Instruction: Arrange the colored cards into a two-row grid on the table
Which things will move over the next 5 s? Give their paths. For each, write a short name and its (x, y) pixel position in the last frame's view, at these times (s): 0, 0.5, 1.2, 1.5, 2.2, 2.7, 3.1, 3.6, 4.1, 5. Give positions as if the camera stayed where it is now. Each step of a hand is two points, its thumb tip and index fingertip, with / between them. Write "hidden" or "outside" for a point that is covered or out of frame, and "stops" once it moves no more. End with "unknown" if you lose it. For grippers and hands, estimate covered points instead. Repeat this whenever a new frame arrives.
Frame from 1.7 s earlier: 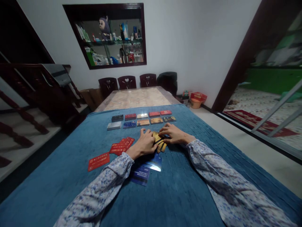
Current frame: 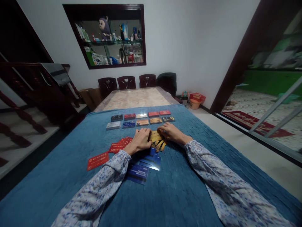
gold card: (156, 136) (156, 136) (156, 136) (156, 136) (156, 133) (157, 126) (156, 121) stops
left hand: (150, 141)/(151, 135) (151, 143)/(151, 137) (151, 143)/(150, 136) (150, 141)/(150, 137) (151, 138)/(150, 134) (151, 130)/(152, 127) (151, 126)/(151, 124) stops
right hand: (161, 133)/(158, 132) (163, 140)/(159, 135) (163, 140)/(159, 134) (164, 140)/(158, 133) (163, 137)/(159, 132) (163, 129)/(161, 125) (162, 125)/(161, 122) stops

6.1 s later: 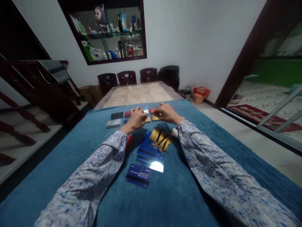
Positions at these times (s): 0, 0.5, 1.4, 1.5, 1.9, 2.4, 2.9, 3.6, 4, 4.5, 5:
blue card: (149, 149) (149, 149) (149, 149) (149, 149) (145, 149) (143, 147) (141, 140) (140, 137) stops
left hand: (145, 118)/(146, 122) (141, 130)/(142, 132) (138, 153)/(148, 149) (137, 154)/(146, 150) (135, 155)/(140, 151) (134, 151)/(136, 152) (131, 144)/(135, 146) (130, 141)/(136, 137) (130, 142)/(136, 136) (131, 142)/(136, 136) (134, 145)/(136, 135)
right hand: (157, 115)/(156, 117) (154, 126)/(153, 128) (152, 147)/(149, 146) (151, 149)/(148, 147) (150, 151)/(146, 146) (150, 148)/(148, 147) (147, 140)/(148, 143) (147, 137)/(144, 135) (149, 137)/(144, 133) (149, 139)/(143, 132) (150, 140)/(145, 134)

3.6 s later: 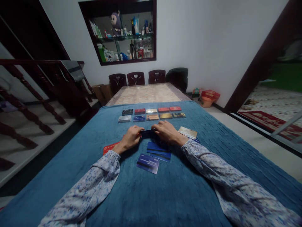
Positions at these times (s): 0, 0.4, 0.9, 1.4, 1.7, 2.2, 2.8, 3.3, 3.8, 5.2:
blue card: (148, 133) (148, 133) (148, 132) (148, 132) (148, 132) (148, 133) (143, 130) (140, 124) (138, 119) (138, 117)
left hand: (140, 135)/(145, 131) (140, 136)/(145, 130) (140, 135)/(145, 131) (143, 138)/(145, 130) (143, 138)/(145, 130) (142, 139)/(145, 130) (138, 135)/(140, 129) (134, 129)/(137, 124) (132, 124)/(136, 120) unknown
right hand: (155, 132)/(152, 130) (157, 132)/(153, 128) (157, 134)/(152, 128) (158, 135)/(153, 129) (158, 135)/(154, 129) (157, 137)/(153, 129) (151, 135)/(149, 128) (147, 129)/(145, 124) (145, 124)/(143, 120) (145, 122)/(144, 119)

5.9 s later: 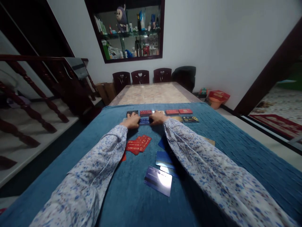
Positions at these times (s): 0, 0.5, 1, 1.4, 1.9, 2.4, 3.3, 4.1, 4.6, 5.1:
red card: (124, 157) (124, 157) (124, 157) (124, 157) (124, 157) (124, 157) (114, 161) (113, 162) (118, 156) (132, 149)
left hand: (137, 125)/(140, 122) (136, 126)/(141, 122) (134, 127)/(139, 123) (128, 130)/(132, 132) (114, 142)/(119, 143) (101, 151)/(105, 151) (108, 167)/(110, 157) (107, 166)/(109, 157) (113, 161)/(116, 150) (126, 155)/(128, 146)
right hand: (151, 125)/(150, 121) (152, 124)/(150, 118) (151, 121)/(150, 123) (147, 124)/(146, 126) (137, 134)/(136, 135) (130, 146)/(128, 143) (125, 162)/(123, 153) (125, 164)/(125, 153) (130, 156)/(128, 147) (141, 153)/(139, 143)

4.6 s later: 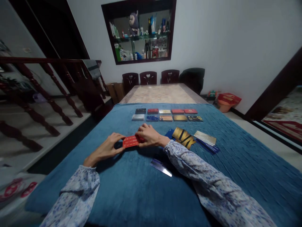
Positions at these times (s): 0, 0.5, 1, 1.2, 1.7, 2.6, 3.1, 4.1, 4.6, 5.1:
red card: (131, 142) (141, 139) (155, 133) (160, 130) (168, 124) (176, 111) stops
left hand: (125, 148)/(127, 140) (135, 145)/(137, 137) (149, 138)/(151, 132) (155, 135)/(156, 130) (164, 128)/(164, 123) (171, 116)/(170, 113) (173, 113)/(172, 111) stops
right hand: (139, 145)/(137, 138) (148, 144)/(146, 136) (161, 138)/(160, 131) (167, 136)/(166, 130) (175, 128)/(175, 124) (182, 115)/(182, 113) (182, 113)/(182, 111) (182, 112)/(181, 111) (183, 113)/(180, 111) unknown

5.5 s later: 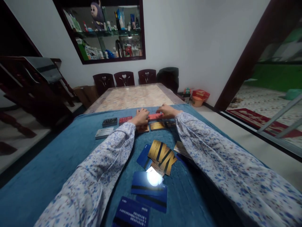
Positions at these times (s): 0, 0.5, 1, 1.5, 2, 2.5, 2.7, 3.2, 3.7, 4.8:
gold card: (158, 150) (158, 150) (158, 150) (158, 150) (158, 150) (158, 149) (158, 148) (159, 148) (159, 147) (157, 142)
left hand: (148, 119)/(149, 117) (147, 124)/(150, 122) (147, 131)/(149, 128) (149, 143)/(151, 139) (160, 155)/(155, 151) (160, 157)/(154, 154) (157, 156)/(153, 155) (156, 156)/(152, 158) (156, 155)/(151, 158) (146, 143)/(153, 138)
right hand: (159, 117)/(156, 114) (160, 119)/(159, 121) (162, 127)/(161, 129) (163, 138)/(160, 139) (166, 148)/(155, 142) (165, 150)/(157, 145) (166, 149)/(158, 145) (167, 150)/(159, 145) (165, 149)/(160, 147) (165, 139)/(158, 135)

